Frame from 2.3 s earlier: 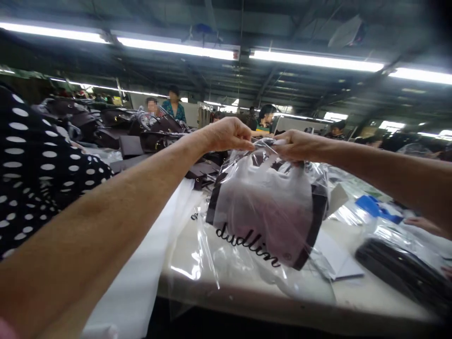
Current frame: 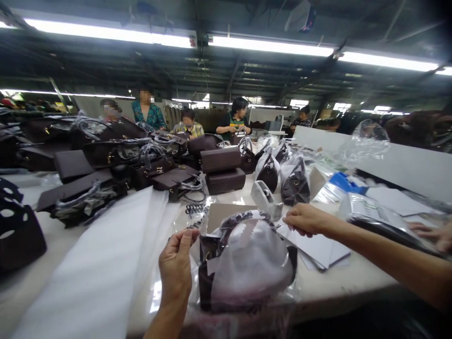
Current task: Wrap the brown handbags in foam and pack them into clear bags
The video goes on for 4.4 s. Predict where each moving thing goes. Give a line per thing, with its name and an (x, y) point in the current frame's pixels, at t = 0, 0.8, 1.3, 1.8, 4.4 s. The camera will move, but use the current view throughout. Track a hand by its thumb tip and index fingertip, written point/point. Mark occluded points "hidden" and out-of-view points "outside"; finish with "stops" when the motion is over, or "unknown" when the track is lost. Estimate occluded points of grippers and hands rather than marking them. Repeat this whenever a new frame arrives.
foam-wrapped brown handbag in a clear printed bag: (247, 266) (233, 157) (223, 172) (220, 206) (247, 263)
left hand: (189, 231)/(192, 231) (161, 88)/(166, 103) (157, 121)/(157, 132) (163, 167)/(161, 173) (221, 219)/(218, 195)
right hand: (286, 221)/(296, 229) (287, 106)/(292, 111) (266, 121)/(274, 126) (255, 152)/(263, 154) (264, 222)/(264, 233)

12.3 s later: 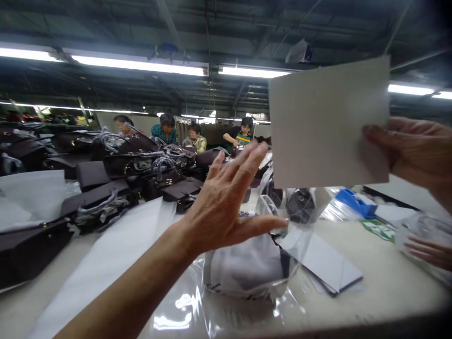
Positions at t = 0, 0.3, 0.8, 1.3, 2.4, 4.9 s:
foam-wrapped brown handbag in a clear printed bag: (246, 261) (245, 263) (242, 254) (246, 242) (393, 248) (342, 226)
white card sheet: (329, 124) (276, 196) (248, 262) (244, 256) (392, 263) (332, 222)
brown handbag with white foam wrap: (32, 252) (32, 252) (32, 252) hidden hidden (236, 259)
left hand: (287, 231)/(276, 172) (245, 242)/(232, 245) (246, 234)/(239, 237) (245, 219)/(235, 225) (298, 182)/(304, 171) unknown
right hand: (366, 133)/(354, 130) (300, 185)/(284, 184) (249, 250)/(255, 250) (248, 189)/(247, 162) (396, 188)/(395, 199) (255, 291)/(252, 295)

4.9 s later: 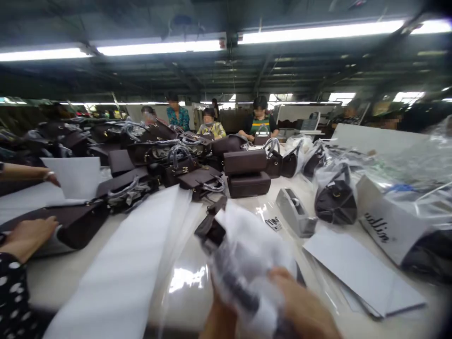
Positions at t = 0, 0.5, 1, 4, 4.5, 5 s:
brown handbag with white foam wrap: (247, 259) (253, 260) (258, 261) hidden hidden (278, 219)
clear plastic bag with black logo: (272, 235) (272, 235) (272, 235) (258, 271) (249, 262) (234, 260)

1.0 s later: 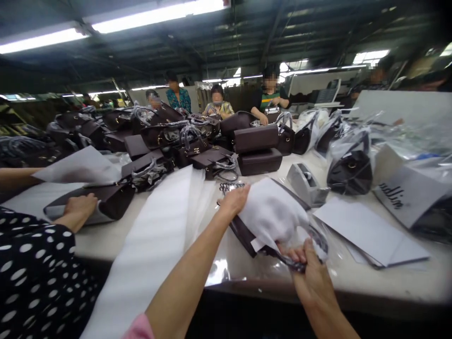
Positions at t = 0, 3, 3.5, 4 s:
brown handbag with white foam wrap: (272, 218) hidden hidden (290, 187)
clear plastic bag with black logo: (244, 250) (272, 228) (263, 223) (249, 222)
left hand: (249, 188)/(250, 193) (261, 249)/(261, 257) (267, 244)/(256, 243) (267, 239)/(262, 245)

